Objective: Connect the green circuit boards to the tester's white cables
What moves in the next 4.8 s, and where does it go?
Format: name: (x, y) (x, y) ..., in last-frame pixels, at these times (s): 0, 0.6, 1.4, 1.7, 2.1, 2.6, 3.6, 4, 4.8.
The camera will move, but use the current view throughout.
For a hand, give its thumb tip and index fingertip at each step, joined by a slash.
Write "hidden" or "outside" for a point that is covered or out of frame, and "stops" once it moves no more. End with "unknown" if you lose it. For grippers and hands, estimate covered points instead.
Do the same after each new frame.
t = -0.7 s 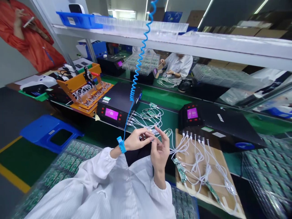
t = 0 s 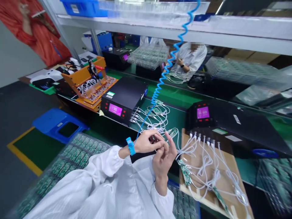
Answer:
green circuit board: (172, 132) (172, 132) (172, 132) (172, 132) (172, 129) (174, 126) (177, 124) (179, 123) (169, 107)
white tester cable: (182, 150) (182, 150) (182, 150) (182, 150) (182, 150) (167, 143) (170, 146) (167, 145) (163, 144)
left hand: (166, 144)/(161, 142) (172, 150)/(172, 150) (165, 142)/(167, 145) unknown
right hand: (161, 146)/(170, 137) (153, 158)/(173, 153) (152, 148)/(169, 144) (156, 137)/(167, 130) (181, 129)/(179, 127) (182, 124)/(181, 124) (186, 126)/(182, 126) (186, 128)/(181, 128) (175, 128)/(175, 125)

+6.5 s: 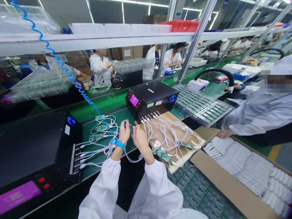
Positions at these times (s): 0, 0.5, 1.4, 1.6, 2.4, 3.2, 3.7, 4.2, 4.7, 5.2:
green circuit board: (125, 125) (124, 124) (142, 144) (147, 146) (153, 145) (148, 143) (147, 141) (134, 141) (153, 167) (155, 149)
green circuit board: (158, 152) (158, 152) hidden hidden hidden (157, 142) (156, 140) (143, 134) hidden hidden
left hand: (128, 120)/(129, 121) (124, 116)/(125, 118) (152, 144)/(149, 143) (155, 147)/(153, 145) (161, 144)/(160, 141) (155, 140)/(155, 137) (154, 137)/(153, 135) (140, 135)/(138, 135) (157, 153)/(157, 156) (165, 149)/(162, 145)
right hand: (134, 128)/(133, 130) (132, 135)/(128, 133) (153, 151)/(152, 151) (154, 148)/(153, 148) (158, 140)/(156, 143) (163, 153)/(161, 150) (162, 148)/(160, 149) (165, 148)/(160, 144) (158, 149)/(158, 146) (167, 152)/(163, 152)

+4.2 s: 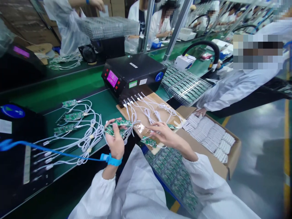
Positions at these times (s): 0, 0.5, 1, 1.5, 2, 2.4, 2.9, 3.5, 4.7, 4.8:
green circuit board: (112, 130) (135, 155) (137, 136) (146, 132) (140, 128) (139, 124) (150, 115) (157, 114) (157, 110) (155, 110)
green circuit board: (149, 142) (149, 142) (151, 139) (152, 130) (151, 130) (150, 122) hidden hidden hidden hidden
green circuit board: (171, 127) (171, 127) (171, 127) (171, 127) (171, 127) (171, 127) (167, 119) (163, 111) (163, 111) (163, 114)
left hand: (119, 123)/(118, 122) (139, 141)/(140, 142) (148, 135)/(145, 130) (151, 131)/(151, 128) (149, 124)/(147, 122) (143, 115)/(142, 114) (159, 113)/(152, 109) (164, 113)/(161, 108) (159, 110)/(158, 107) (157, 108)/(156, 105)
right hand: (149, 132)/(143, 129) (141, 133)/(142, 130) (150, 137)/(146, 137) (156, 128)/(155, 134) (155, 138)/(154, 141) (153, 153)/(148, 137) (164, 122)/(161, 122) (164, 112)/(163, 112) (169, 108)/(167, 110) (168, 113)/(166, 115)

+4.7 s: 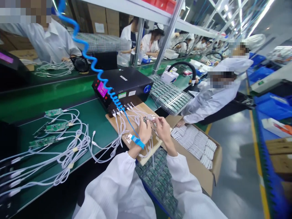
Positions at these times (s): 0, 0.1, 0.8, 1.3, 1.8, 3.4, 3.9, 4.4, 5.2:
green circuit board: (146, 120) (143, 120) (147, 131) (142, 173) (131, 196) hidden (187, 210) (186, 214) outside
left hand: (147, 120)/(147, 117) (146, 118)/(145, 115) (146, 119)/(145, 120) (151, 173)/(152, 162) (144, 192)/(139, 186) (139, 185)/(136, 180) (139, 187)/(136, 182) (140, 186)/(137, 182) (136, 189)/(134, 182)
right hand: (156, 118)/(155, 120) (155, 123)/(154, 125) (155, 134)/(152, 127) (144, 185)/(136, 162) (125, 213)/(121, 199) unknown

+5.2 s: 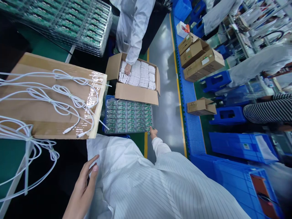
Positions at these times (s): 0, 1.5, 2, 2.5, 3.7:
left hand: (97, 165)/(99, 156) (97, 169)/(98, 160) (95, 165)/(95, 156) (78, 165)/(70, 154) outside

